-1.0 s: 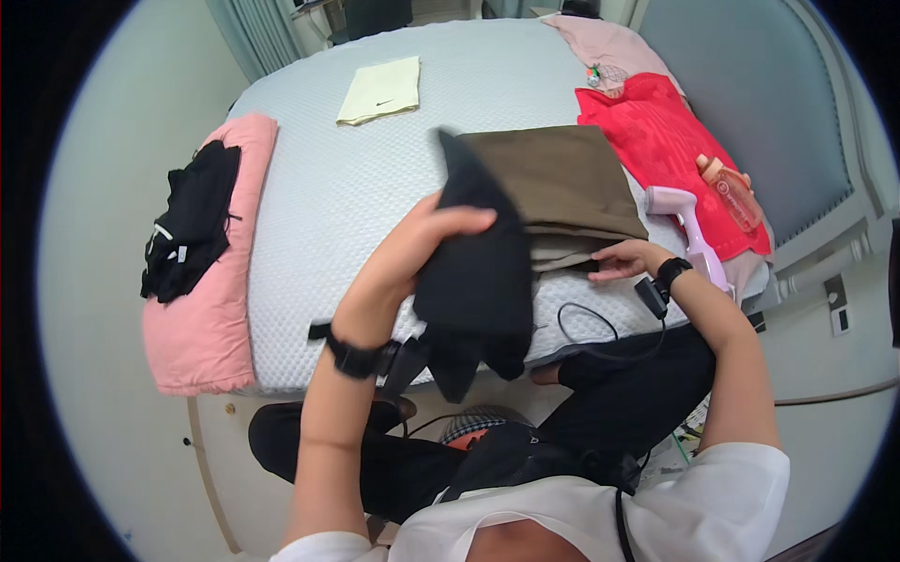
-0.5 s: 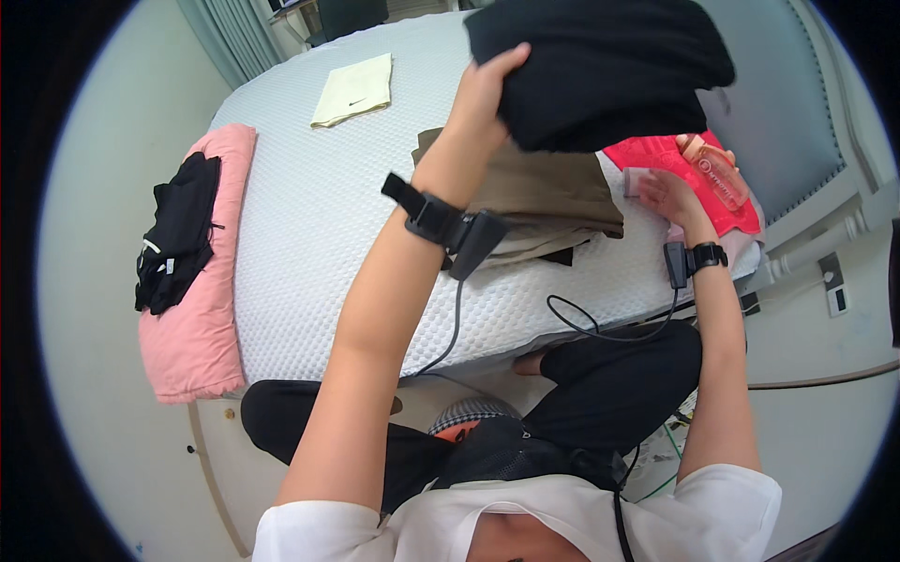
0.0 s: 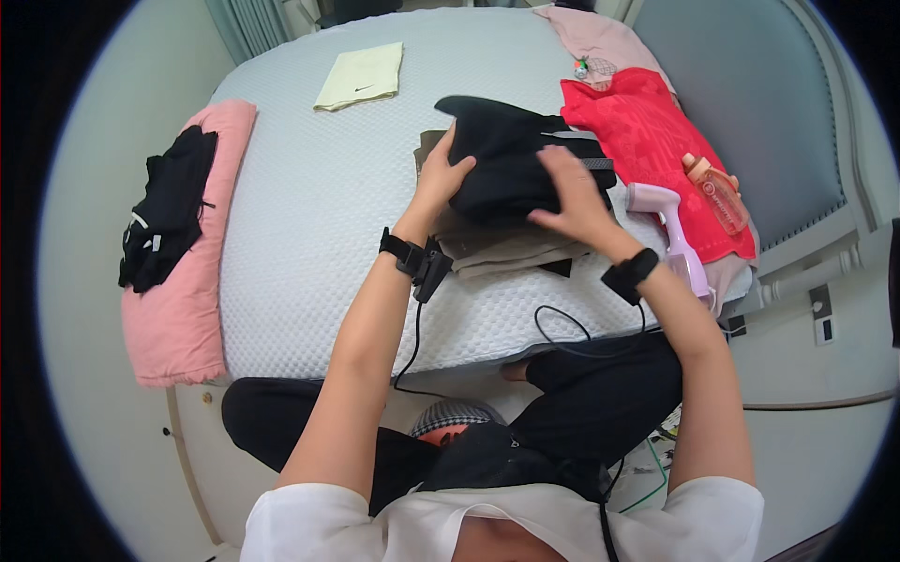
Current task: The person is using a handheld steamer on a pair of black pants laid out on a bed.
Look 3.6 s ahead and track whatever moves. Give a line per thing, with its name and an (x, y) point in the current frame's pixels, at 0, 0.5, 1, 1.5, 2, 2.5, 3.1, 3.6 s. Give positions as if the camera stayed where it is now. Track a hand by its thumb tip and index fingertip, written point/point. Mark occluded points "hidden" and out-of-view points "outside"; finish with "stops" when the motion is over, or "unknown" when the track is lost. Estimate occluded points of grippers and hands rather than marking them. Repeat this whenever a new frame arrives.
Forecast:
folded black pants with gray stripes: (520, 157) (514, 160) (542, 151) (594, 157) (570, 149) (562, 150) (550, 162) (527, 158)
folded brown pants: (471, 229) (460, 218) (459, 157) (524, 167) (510, 167) (488, 156) (486, 166) (460, 181)
folded khaki pants: (509, 257) (509, 257) (509, 257) (509, 257) (482, 211) (472, 188) (487, 190) (467, 204)
folded dark navy pants: (557, 267) (557, 267) (557, 267) (557, 267) (557, 267) (557, 267) (470, 236) (455, 218)
left hand: (467, 160)/(454, 126) (430, 215)/(427, 216) (508, 187)/(506, 163) (464, 247)/(437, 225) (495, 228)/(456, 192) (525, 210)/(492, 158) (476, 187)/(477, 193) (444, 208)/(453, 211)
right hand: (538, 208)/(547, 154) (485, 199)/(482, 178) (504, 180)/(504, 171) (558, 146)/(540, 152) (543, 171)/(543, 164) (521, 206)/(534, 176) (506, 232)/(533, 181) (506, 233)/(518, 187)

